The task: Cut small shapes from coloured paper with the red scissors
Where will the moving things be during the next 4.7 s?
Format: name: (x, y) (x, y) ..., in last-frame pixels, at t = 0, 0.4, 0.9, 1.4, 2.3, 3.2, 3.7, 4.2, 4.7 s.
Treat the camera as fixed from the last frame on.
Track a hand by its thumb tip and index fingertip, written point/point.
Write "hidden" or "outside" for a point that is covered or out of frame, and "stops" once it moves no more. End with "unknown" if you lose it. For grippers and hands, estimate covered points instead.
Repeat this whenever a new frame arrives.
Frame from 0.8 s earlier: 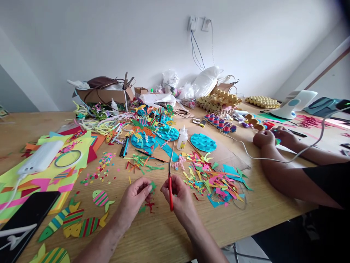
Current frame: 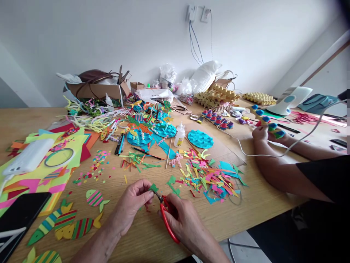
red scissors: (166, 214) (169, 217) (176, 216) (179, 195) (154, 209) (151, 206) (152, 211) (153, 212) (154, 215)
small green paper piece: (154, 188) (159, 190) (158, 190) (156, 189) (140, 179) (143, 180) (143, 183) (142, 183) (144, 187)
left hand: (155, 193)/(154, 194) (160, 195)/(156, 195) (162, 193)/(159, 194) (160, 191)/(155, 191) (143, 181)/(141, 183) (143, 181)/(144, 183) (141, 181)/(142, 185) (141, 183)/(142, 185) (146, 188)/(146, 195)
right hand: (164, 209)/(169, 215) (167, 212)/(173, 219) (173, 209)/(178, 220) (169, 197)/(174, 197) (148, 204)/(155, 208) (146, 199)/(154, 206) (148, 202)/(156, 211) (149, 204)/(157, 212) (148, 206)/(156, 214)

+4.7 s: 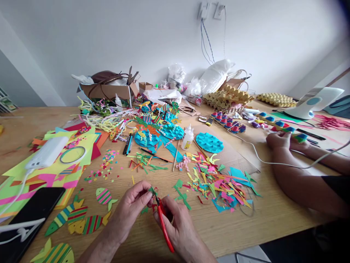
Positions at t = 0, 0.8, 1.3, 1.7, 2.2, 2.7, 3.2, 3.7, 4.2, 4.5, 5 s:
red scissors: (161, 219) (163, 220) (163, 221) (163, 222) (164, 222) (163, 222) (163, 222) (164, 220) (160, 197) (159, 199) (168, 193)
left hand: (153, 192)/(153, 198) (154, 194)/(155, 203) (152, 194)/(153, 202) (150, 193)/(151, 198) (151, 192)/(152, 197) (153, 196)/(152, 204) (151, 194)/(152, 202) (149, 192)/(148, 197) (152, 201)/(153, 207) (153, 203)/(155, 209) (155, 194)/(153, 203)
right hand: (155, 210)/(163, 219) (157, 212)/(159, 220) (159, 213)/(169, 222) (160, 214)/(170, 225) (159, 214)/(169, 225) (159, 215)/(168, 223) (159, 214)/(169, 224) (159, 214)/(169, 224) (157, 199)/(158, 198) (157, 200)/(159, 201) (158, 194)/(162, 195)

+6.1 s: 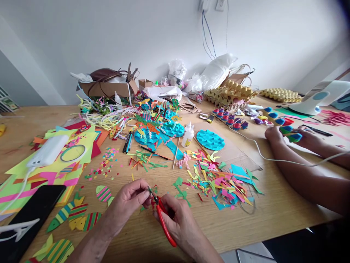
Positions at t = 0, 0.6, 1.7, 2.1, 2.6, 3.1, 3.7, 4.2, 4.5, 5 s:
red scissors: (161, 216) (162, 216) (163, 190) (160, 189) (164, 188) (162, 199) (157, 213) (159, 215) (160, 217) (161, 219)
right hand: (154, 209)/(164, 218) (156, 210)/(167, 218) (153, 193)/(159, 191) (154, 194)/(157, 192) (153, 192)/(158, 190) (154, 198)/(161, 200) (154, 206)/(157, 212) (154, 208)/(160, 216) (155, 210)/(164, 219) (157, 212)/(166, 221)

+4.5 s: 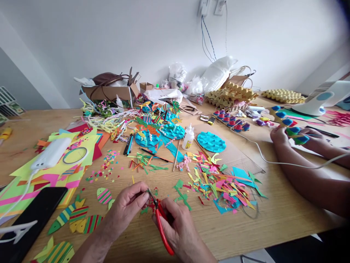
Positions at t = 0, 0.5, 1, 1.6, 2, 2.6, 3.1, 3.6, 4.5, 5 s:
red scissors: (160, 221) (161, 223) (161, 224) (161, 223) (161, 224) (161, 223) (164, 203) (155, 198) (154, 185) (162, 175)
small green paper piece: (149, 191) (149, 192) (149, 192) (150, 194) (149, 194) (147, 193) (146, 196) hidden hidden (151, 181)
left hand: (148, 194)/(145, 206) (147, 194)/(145, 206) (146, 192)/(145, 203) (149, 195)/(147, 205) (149, 195)/(146, 206) (146, 193)/(145, 202) (144, 197)/(145, 203) (149, 199)/(152, 205) (149, 188)/(152, 192) (149, 182)/(150, 187)
right hand: (155, 213)/(164, 222) (157, 215)/(166, 225) (159, 216)/(168, 226) (158, 216)/(166, 225) (158, 217)/(166, 226) (158, 216)/(167, 224) (155, 208)/(161, 206) (153, 199)/(156, 199) (153, 185)/(158, 186) (151, 180)/(157, 176)

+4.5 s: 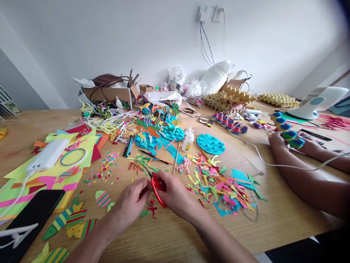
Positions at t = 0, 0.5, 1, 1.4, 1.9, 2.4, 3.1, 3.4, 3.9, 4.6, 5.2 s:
red scissors: (155, 187) (162, 177) (158, 183) (155, 184) (160, 180) (157, 186) (159, 198) (169, 224) (169, 230) stops
small green paper piece: hidden (151, 183) (149, 186) (147, 189) (146, 186) (150, 190) (149, 192) (150, 199) (151, 200) stops
left hand: (149, 190)/(153, 194) (150, 184)/(151, 189) (149, 188)/(148, 197) (145, 189)/(145, 195) (146, 189)/(145, 195) (149, 192)/(149, 199) (150, 192)/(148, 201) (148, 200)/(148, 211) (151, 200)/(149, 212) (154, 202)/(152, 213) (152, 204)/(148, 213)
right hand: (154, 187)/(158, 188) (152, 182)/(157, 178) (150, 188)/(155, 184) (147, 189)/(154, 186) (149, 186)/(155, 181) (153, 190)/(154, 187) (149, 198)/(158, 198) (161, 219)/(168, 229) (159, 225)/(166, 235) (160, 223)/(168, 235) (161, 225)/(170, 237)

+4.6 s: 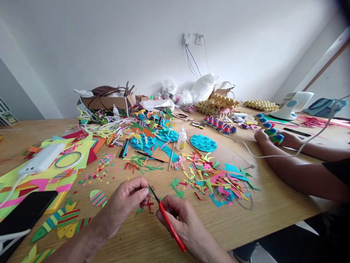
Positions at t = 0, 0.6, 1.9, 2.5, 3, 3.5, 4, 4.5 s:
red scissors: (166, 217) (166, 219) (177, 213) (190, 203) (191, 205) (187, 196) (174, 193) (167, 216)
small green paper scrap: (162, 200) (162, 200) (162, 200) (162, 200) (162, 200) (169, 199) (163, 198) (151, 188)
right hand: (155, 211)/(164, 223) (156, 213)/(166, 225) (169, 209)/(178, 222) (179, 197)/(186, 207) (182, 199)/(187, 210) (174, 199)/(180, 198) (161, 196)/(170, 196) (160, 212)/(167, 217)

